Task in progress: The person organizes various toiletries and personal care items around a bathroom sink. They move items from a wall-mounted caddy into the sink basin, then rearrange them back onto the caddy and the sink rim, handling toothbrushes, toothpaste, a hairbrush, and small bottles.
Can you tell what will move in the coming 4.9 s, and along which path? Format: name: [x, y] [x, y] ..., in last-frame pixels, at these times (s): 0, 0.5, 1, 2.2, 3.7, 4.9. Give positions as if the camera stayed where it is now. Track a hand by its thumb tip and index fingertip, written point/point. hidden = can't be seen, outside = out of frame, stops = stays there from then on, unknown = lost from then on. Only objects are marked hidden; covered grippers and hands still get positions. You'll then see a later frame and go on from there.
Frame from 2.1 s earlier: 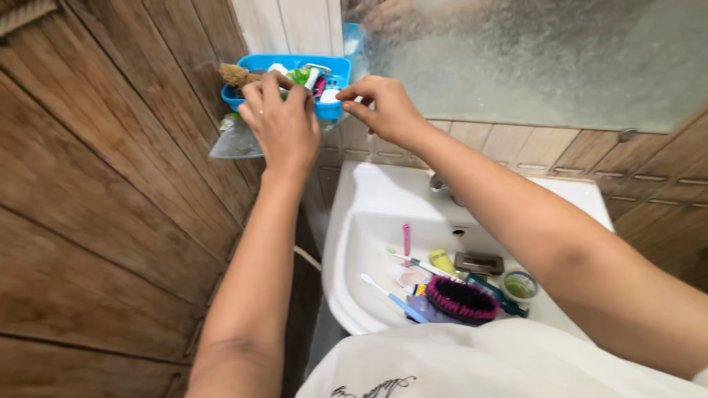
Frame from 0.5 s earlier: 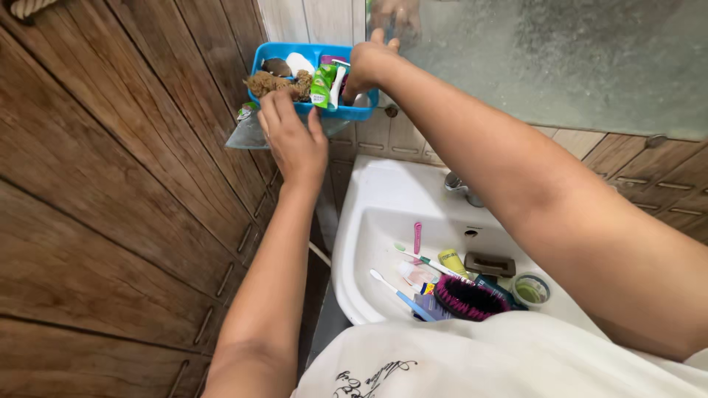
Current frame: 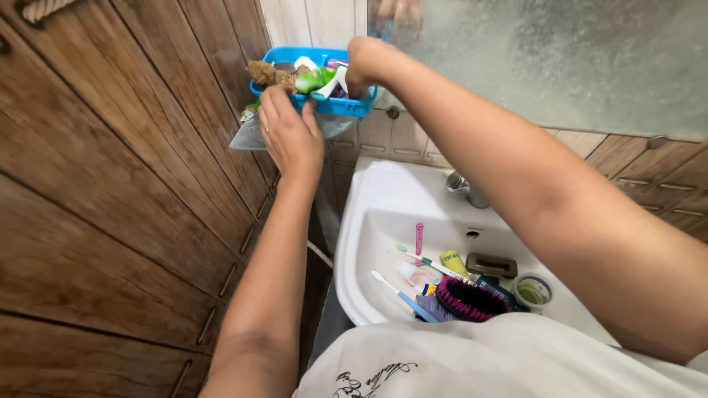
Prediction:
white soap piece: [343, 66] [323, 27] [307, 56] [310, 66] stops
white and teal razor: [331, 84] [331, 84] [331, 84] [356, 80] [367, 95] [367, 95]
left hand: [309, 101]/[286, 87] [311, 115]/[289, 87] [309, 109]/[287, 84] [341, 104]/[315, 82] [426, 239]/[428, 216] [464, 288]/[459, 260]
right hand: [357, 97]/[366, 80] [319, 46]/[331, 24] [315, 56]/[319, 50] [388, 72]/[365, 70] [444, 259]/[439, 243] [485, 284]/[487, 273]

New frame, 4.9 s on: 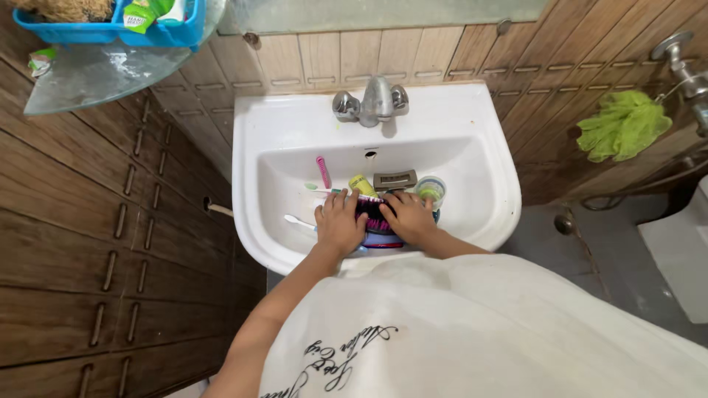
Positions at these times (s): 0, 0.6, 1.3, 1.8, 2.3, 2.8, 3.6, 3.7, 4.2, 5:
pink razor: [324, 171] [323, 175] [315, 134] outside [173, 2] outside [173, 1] stops
green sachet: [145, 12] [145, 12] [145, 12] [145, 12] [145, 12] [125, 7] outside outside outside [133, 10]
left hand: [364, 217]/[355, 191] [345, 187]/[336, 185] [335, 139]/[332, 137] [150, 9]/[138, 7] [170, 36]/[142, 13] [153, 26]/[133, 5] [180, 41]/[144, 14] [175, 43]/[147, 9] [153, 29]/outside [362, 213]/[359, 191]
right hand: [382, 208]/[384, 197] [399, 194]/[397, 186] [345, 149]/[342, 128] [243, 18]/[249, 8] outside outside outside outside outside [369, 218]/[369, 195]

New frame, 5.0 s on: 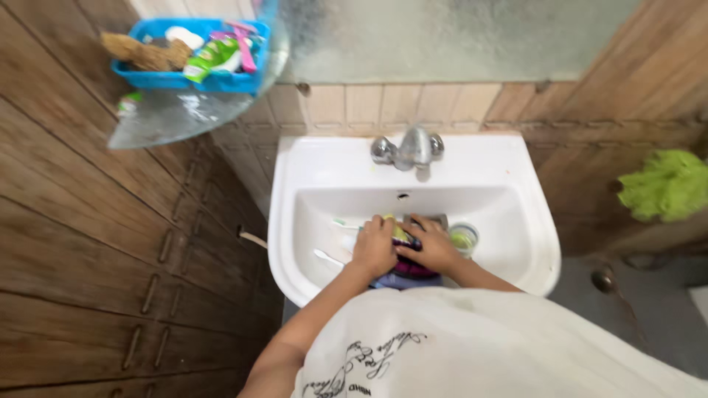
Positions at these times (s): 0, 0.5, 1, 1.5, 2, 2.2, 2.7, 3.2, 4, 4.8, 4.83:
pink and black brush: [410, 258] [410, 251] [409, 256] [410, 253] [411, 258] [404, 257] [350, 176] [193, 124] [168, 114] stops
left hand: [394, 245]/[392, 223] [397, 259]/[397, 237] [395, 273]/[393, 239] [393, 271]/[393, 244] [396, 266]/[399, 243] [385, 265]/[393, 241] [320, 181]/[309, 153] [155, 132]/[131, 144] [151, 137]/[115, 126] [159, 137]/[109, 125] [159, 136]/[107, 124]
right hand: [400, 251]/[401, 227] [404, 262]/[405, 234] [410, 278]/[406, 233] [407, 278]/[405, 229] [409, 277]/[407, 237] [402, 275]/[400, 238] [352, 181]/[341, 144] [264, 125]/[262, 109] [228, 144]/[226, 106] [310, 190]/[300, 156] [319, 192]/[311, 160]

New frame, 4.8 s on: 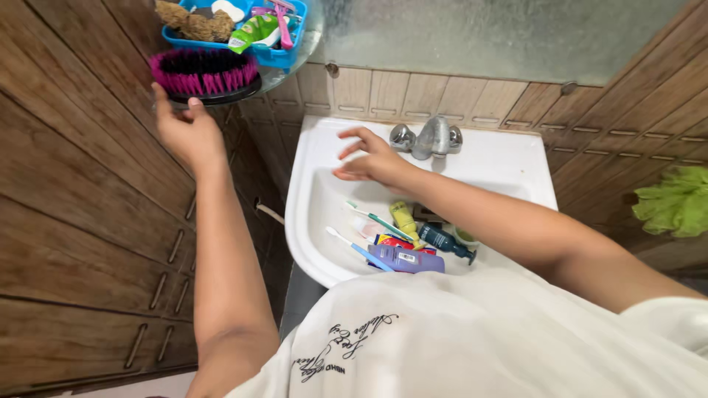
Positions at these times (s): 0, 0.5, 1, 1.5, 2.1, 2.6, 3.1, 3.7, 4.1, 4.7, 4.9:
left hand: [198, 100]/[152, 82] [240, 108]/[224, 112] [420, 209]/[415, 193] [413, 231]/[409, 210] [408, 234]/[405, 214] [405, 234]/[402, 212] [401, 235]/[399, 214] [401, 236]/[399, 213] [401, 236]/[399, 213] [401, 238]/[397, 211] [403, 242]/[401, 221]
right hand: [345, 170]/[340, 139] [401, 229]/[394, 223] [419, 257]/[419, 223] [429, 248]/[436, 216] [437, 245]/[448, 215] [438, 252]/[446, 219] [438, 249]/[447, 218] [439, 249]/[447, 219] [440, 254]/[445, 230] [461, 243]/[467, 224] [459, 242]/[462, 222]

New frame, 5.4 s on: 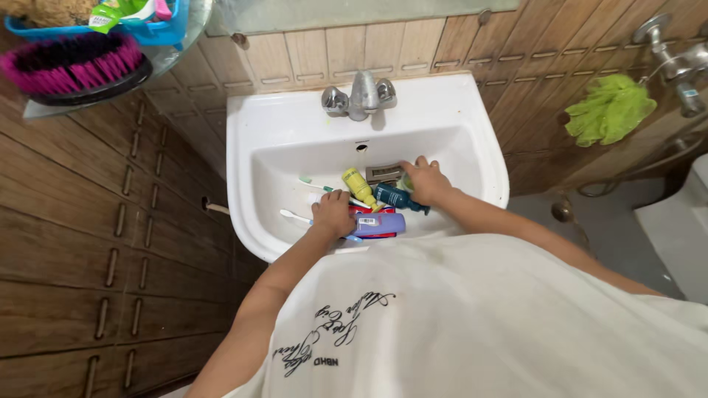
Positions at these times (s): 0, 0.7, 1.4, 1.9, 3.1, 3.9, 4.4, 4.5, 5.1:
small clear jar with green contents: [408, 180] [360, 174] [312, 120] [305, 109] [307, 103] stops
green and white toothbrush: [333, 191] [333, 191] [333, 191] [333, 191] [333, 191] [335, 192] [313, 178] [316, 165] hidden
left hand: [352, 220]/[347, 196] [353, 218]/[343, 196] [342, 213]/[337, 194] [342, 213]/[336, 194] [337, 214]/[329, 193] [331, 207]/[321, 192] [322, 184]/[324, 194] [323, 172]/[324, 179] [42, 10]/outside
right hand: [414, 198]/[400, 165] [371, 193]/[335, 149] [320, 141]/[302, 91] [310, 128]/[299, 84] [330, 180]/[315, 166] [356, 209]/[357, 202] [338, 211]/[341, 204] [330, 204]/[328, 197] [299, 162]/[291, 154]

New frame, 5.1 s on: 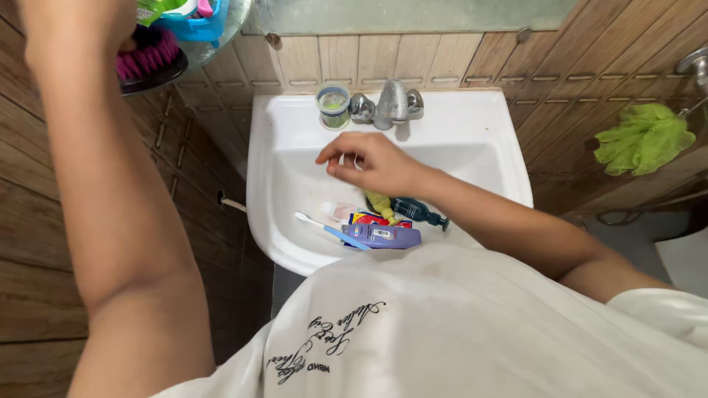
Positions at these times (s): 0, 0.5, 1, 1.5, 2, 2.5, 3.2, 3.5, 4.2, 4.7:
purple bottle: [382, 235] [382, 235] [382, 235] [382, 235] [380, 242] [404, 230] [353, 101] [329, 42] [289, 99] [284, 104]
blue and white toothbrush: [333, 231] [333, 231] [333, 231] [333, 231] [333, 231] [333, 254] [324, 247] [311, 247] [290, 245] [277, 233]
left hand: [96, 10]/outside [110, 15]/[95, 5] [162, 51]/[144, 40] [372, 186]/[369, 159] [373, 244]/[374, 214] [366, 242]/[353, 201] [354, 238]/[355, 232] [354, 236]/[358, 232] [362, 237]/[362, 227] [363, 241]/[363, 231]
right hand: [330, 171]/[322, 162] [342, 193]/[333, 186] [357, 193]/[351, 187] [379, 254]/[367, 224] [380, 249]/[377, 218] [401, 240]/[395, 207] unknown

